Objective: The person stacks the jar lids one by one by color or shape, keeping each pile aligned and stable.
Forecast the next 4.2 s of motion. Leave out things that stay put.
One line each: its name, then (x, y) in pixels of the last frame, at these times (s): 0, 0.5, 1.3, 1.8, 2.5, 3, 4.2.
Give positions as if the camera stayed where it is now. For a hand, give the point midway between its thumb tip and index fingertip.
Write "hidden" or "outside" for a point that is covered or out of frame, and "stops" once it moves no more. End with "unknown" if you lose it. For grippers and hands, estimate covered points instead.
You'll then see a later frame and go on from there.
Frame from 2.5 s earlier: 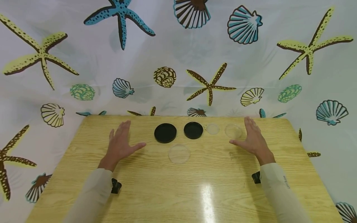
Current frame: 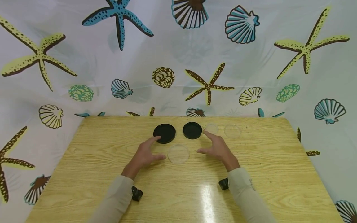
large clear plastic lid: (178, 154) (178, 154) (179, 154) (178, 154) (179, 156) (179, 162) (180, 164)
left hand: (156, 143) (160, 146) (164, 148) unknown
right hand: (189, 138) (183, 141) (176, 148) (175, 148) (176, 150) (176, 156) (178, 158)

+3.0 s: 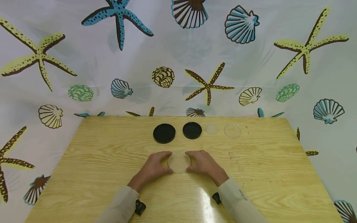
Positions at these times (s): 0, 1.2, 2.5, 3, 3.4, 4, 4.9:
left hand: (165, 156) (164, 157) (190, 136) (205, 129) (209, 124) (212, 127) (214, 128)
right hand: (176, 156) (178, 158) (205, 137) (216, 130) (221, 128) stops

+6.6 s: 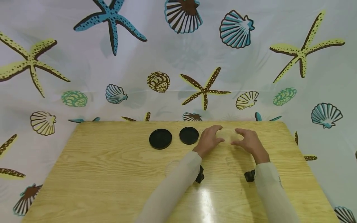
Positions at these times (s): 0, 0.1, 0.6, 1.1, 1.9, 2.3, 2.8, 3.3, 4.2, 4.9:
medium clear plastic lid: (228, 136) (226, 136) (218, 137) (208, 140) (193, 147) (188, 153) (179, 162) (177, 167) (177, 170) (177, 170)
left hand: (210, 131) (208, 131) (199, 133) (190, 136) (177, 143) (172, 148) (165, 156) (162, 162) (161, 165) (161, 161)
right hand: (219, 133) (218, 134) (210, 134) (200, 137) (188, 143) (183, 148) (176, 155) (174, 161) (172, 164) (177, 159)

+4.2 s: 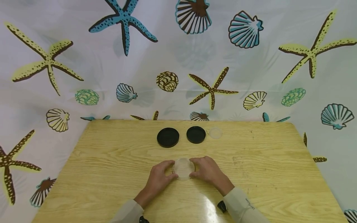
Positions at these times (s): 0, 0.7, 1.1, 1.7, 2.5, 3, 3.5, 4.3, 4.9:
left hand: (168, 163) (168, 159) (174, 153) (184, 141) (197, 130) (200, 127) (200, 128) (201, 130) (201, 131)
right hand: (179, 162) (184, 158) (191, 153) (201, 143) (211, 132) (210, 127) (209, 129) (207, 130) (206, 131)

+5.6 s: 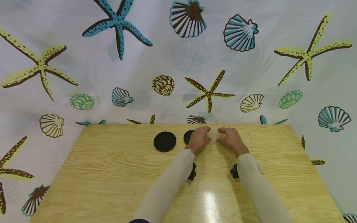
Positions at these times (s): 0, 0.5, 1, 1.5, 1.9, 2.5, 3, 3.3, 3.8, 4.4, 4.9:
small clear plastic lid: (214, 135) (214, 135) (213, 137) (210, 140) (206, 143) (198, 149) (191, 155) (187, 159) (182, 166) (180, 171) (180, 173)
left hand: (199, 132) (200, 132) (198, 134) (195, 137) (191, 139) (184, 144) (178, 150) (173, 154) (169, 160) (167, 165) (167, 167)

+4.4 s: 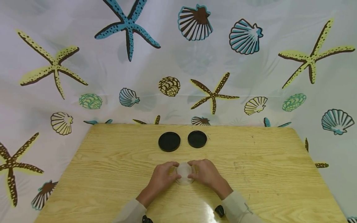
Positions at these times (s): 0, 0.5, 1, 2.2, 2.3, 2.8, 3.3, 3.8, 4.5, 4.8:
left hand: (171, 164) (171, 166) (170, 166) (162, 154) (161, 152) (158, 146) (157, 140) stops
right hand: (178, 164) (178, 166) (178, 166) (179, 154) (179, 152) (177, 145) (173, 140) (171, 138) (169, 137) (167, 138)

